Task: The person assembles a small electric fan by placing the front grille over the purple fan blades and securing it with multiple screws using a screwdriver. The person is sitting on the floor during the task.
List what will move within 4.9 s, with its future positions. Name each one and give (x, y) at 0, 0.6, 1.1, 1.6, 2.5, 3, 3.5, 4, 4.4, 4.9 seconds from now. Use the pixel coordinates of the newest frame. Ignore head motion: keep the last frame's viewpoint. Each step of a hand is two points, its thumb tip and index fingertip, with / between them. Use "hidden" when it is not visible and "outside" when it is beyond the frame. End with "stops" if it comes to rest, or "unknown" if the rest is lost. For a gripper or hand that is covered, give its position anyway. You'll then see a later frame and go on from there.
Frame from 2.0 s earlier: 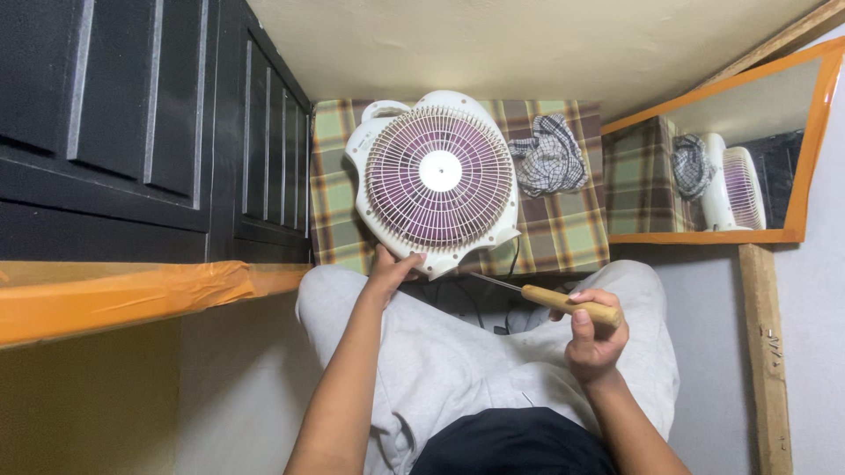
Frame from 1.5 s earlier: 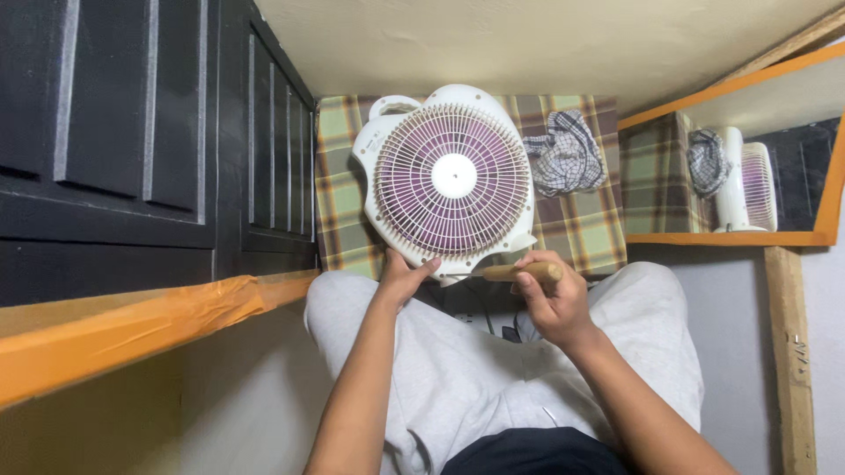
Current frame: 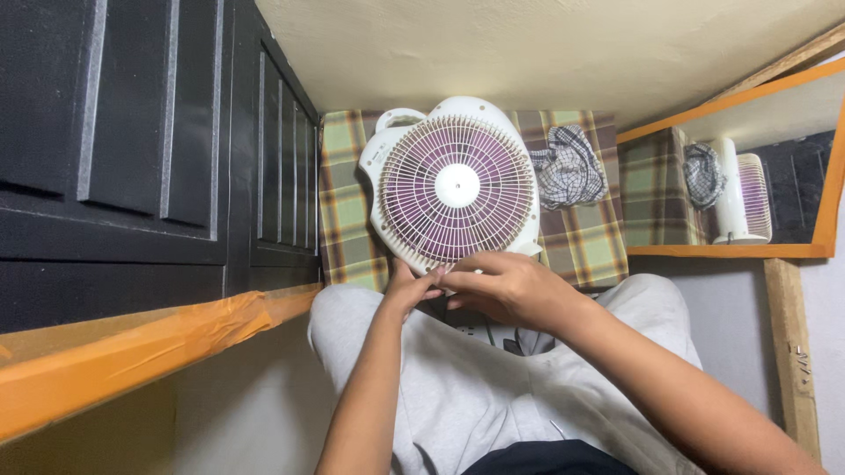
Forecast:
wooden-handled screwdriver: hidden hidden (458, 276) (464, 269) (475, 257) (475, 269) (476, 254) (464, 261) (459, 270) (472, 272)
left hand: (441, 268)/(412, 246) (441, 268)/(414, 247) (440, 267)/(417, 246) (441, 264)/(417, 242) (434, 255)/(413, 242) stops
right hand: (455, 303)/(443, 279) (465, 285)/(450, 258) (463, 294)/(463, 267) (469, 297)/(460, 267) (470, 275)/(482, 251) (486, 289)/(471, 243) (470, 269)/(478, 244) (473, 272)/(468, 240) (461, 285)/(453, 257) (461, 283)/(474, 256)

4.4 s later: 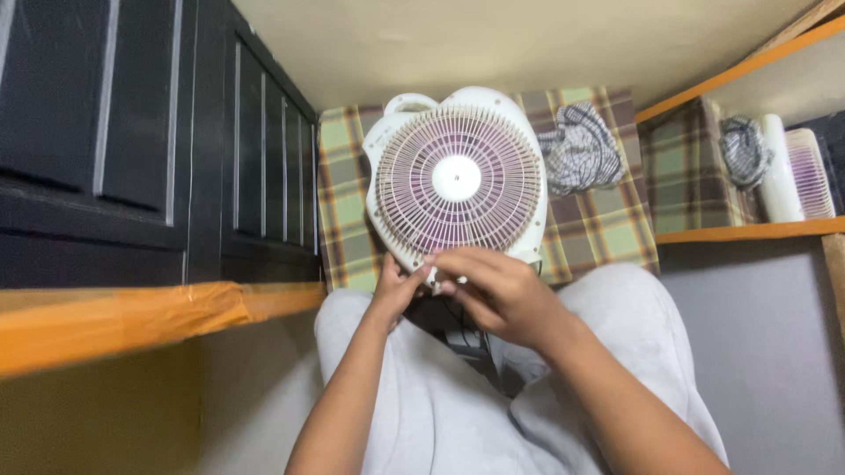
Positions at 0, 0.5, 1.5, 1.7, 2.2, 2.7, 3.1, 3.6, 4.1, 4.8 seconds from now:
wooden-handled screwdriver: (442, 277) (459, 278) (413, 291) (422, 290) (443, 288) (451, 293) hidden hidden hidden (444, 295)
left hand: (428, 265)/(409, 248) (428, 266)/(409, 251) (422, 266)/(406, 247) (427, 271)/(417, 257) (423, 271)/(397, 261) stops
right hand: (448, 292)/(434, 263) (450, 290)/(459, 261) (423, 293)/(408, 273) (438, 305)/(407, 291) (456, 285)/(436, 267) (465, 292)/(446, 275) (446, 296)/(442, 283) (442, 299)/(441, 285) (441, 299)/(443, 290) (441, 311)/(439, 278)

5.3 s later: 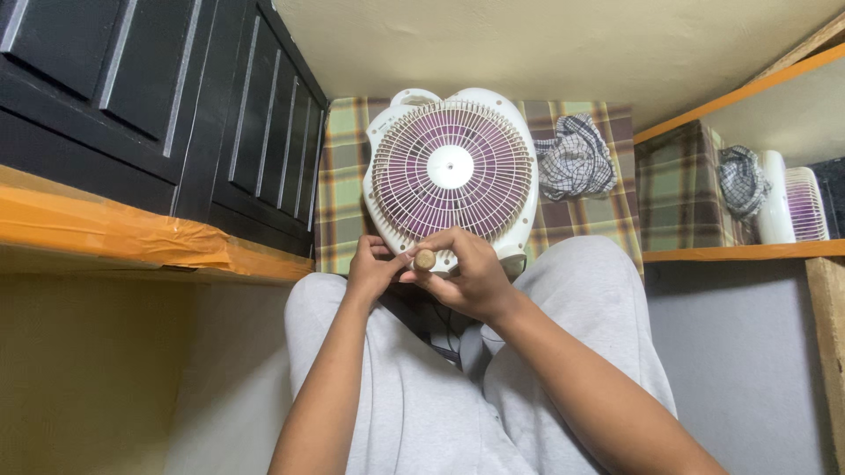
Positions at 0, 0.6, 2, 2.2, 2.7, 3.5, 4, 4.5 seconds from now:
wooden-handled screwdriver: (424, 260) (445, 253) (434, 264) (440, 254) (423, 264) (511, 200) (573, 158) (586, 162)
left hand: (412, 254)/(384, 242) (413, 254)/(384, 242) (420, 260)/(407, 257) (421, 259)/(408, 257) (420, 259)/(407, 258) (415, 254)/(403, 254) (401, 243)/(388, 228) (412, 270)/(380, 230)
right hand: (406, 277)/(426, 251) (421, 270)/(450, 234) (424, 283)/(427, 255) (435, 271)/(416, 232) (426, 279)/(407, 254) (525, 185)/(540, 176) (621, 176)/(604, 173) (607, 181)/(609, 189)

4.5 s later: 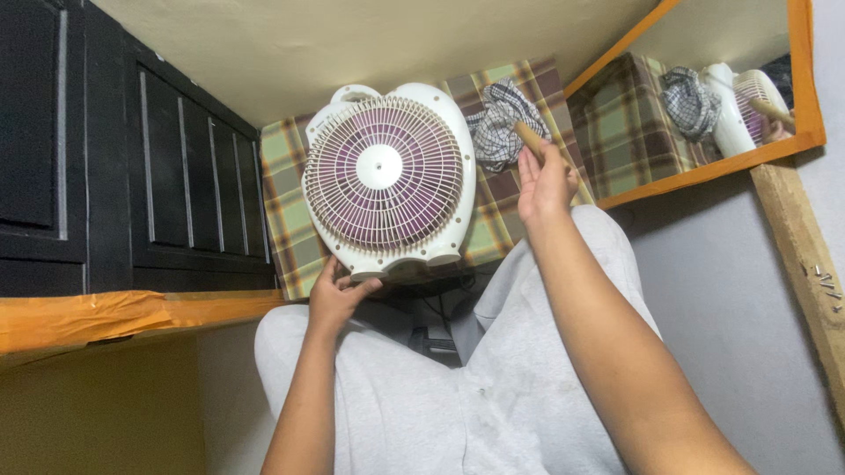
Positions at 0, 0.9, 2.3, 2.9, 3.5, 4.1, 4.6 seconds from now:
wooden-handled screwdriver: (523, 131) (486, 162) stops
left hand: (380, 281)/(341, 250) (368, 276)/(346, 259) (347, 258)/(335, 255) (349, 260)/(358, 266) (340, 263)/(319, 246) (694, 257)/(700, 242) (782, 261)/(784, 248)
right hand: (546, 144)/(552, 151) (470, 197)/(487, 193) (439, 221)/(439, 233) (435, 239)/(433, 232) (466, 222)/(464, 203) (800, 312)/(801, 301) (818, 275)/(830, 267)

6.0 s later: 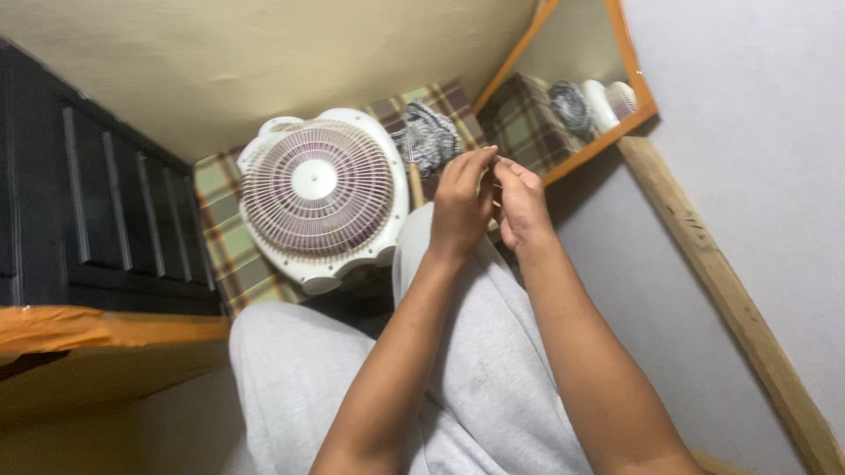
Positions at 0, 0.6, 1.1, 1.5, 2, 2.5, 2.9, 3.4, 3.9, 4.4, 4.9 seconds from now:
wooden-handled screwdriver: (413, 169) (413, 169) (422, 168) (421, 166) (412, 113) (408, 110) (417, 107) (401, 125) (338, 190) (325, 201) (315, 209)
left hand: (486, 179)/(491, 152) (326, 224)/(319, 195) (320, 194)/(311, 171) (321, 209)/(320, 185) (330, 263)/(321, 231) (321, 267)/(278, 223) (317, 263)/(277, 221) (297, 192)/(216, 189) (309, 200)/(225, 197) stops
right hand: (496, 163)/(483, 160) (402, 197)/(414, 187) (423, 213)/(441, 209) (427, 201)/(446, 188) (415, 114)/(426, 106) (410, 107)/(417, 94) (418, 97)/(428, 91) (406, 119)/(422, 91) (362, 190)/(370, 164) (346, 208)/(350, 185) (339, 223)/(339, 198)

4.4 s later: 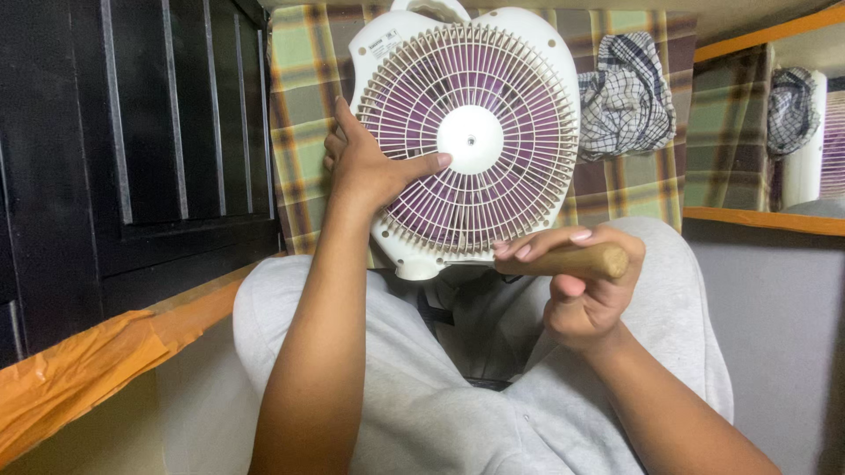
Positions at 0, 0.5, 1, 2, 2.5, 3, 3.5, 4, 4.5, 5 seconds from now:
wooden-handled screwdriver: (541, 263) (522, 268) (490, 299) (503, 281) (489, 276) (478, 287) (481, 280) (489, 267) (468, 294) (467, 278)
right hand: (567, 287)/(578, 242) (540, 295)/(549, 250) (476, 334)/(485, 288) (499, 283)/(513, 255) (503, 286)/(496, 252) (486, 296)/(477, 265) (495, 293)/(476, 255) (505, 280)/(490, 231) (472, 313)/(467, 254) (470, 300)/(487, 294)

